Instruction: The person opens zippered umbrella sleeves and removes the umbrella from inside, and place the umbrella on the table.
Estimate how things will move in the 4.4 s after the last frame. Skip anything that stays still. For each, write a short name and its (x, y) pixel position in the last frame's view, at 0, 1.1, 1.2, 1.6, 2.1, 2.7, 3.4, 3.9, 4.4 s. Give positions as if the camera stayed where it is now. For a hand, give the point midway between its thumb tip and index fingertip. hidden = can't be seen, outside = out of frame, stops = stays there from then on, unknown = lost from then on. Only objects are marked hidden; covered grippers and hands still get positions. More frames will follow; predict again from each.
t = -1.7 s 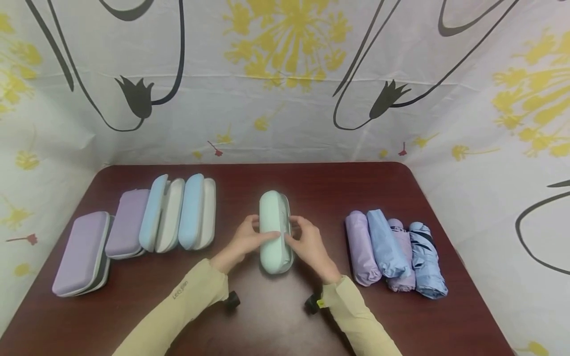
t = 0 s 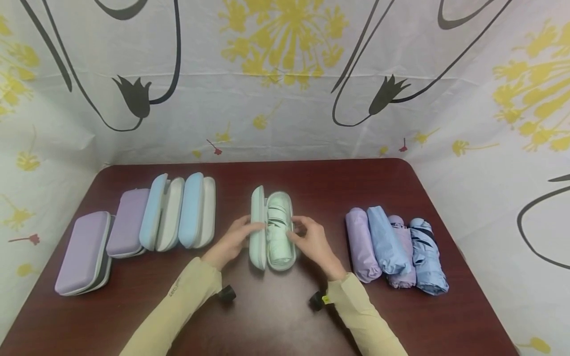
mint green folded umbrella: (279, 230) (281, 230) (282, 230) (283, 230) (285, 231) (287, 221) (336, 211) (402, 220) (422, 235)
right hand: (294, 226) (284, 214) (285, 214) (287, 217) (289, 216) (296, 207) (347, 197) (413, 205) (429, 223)

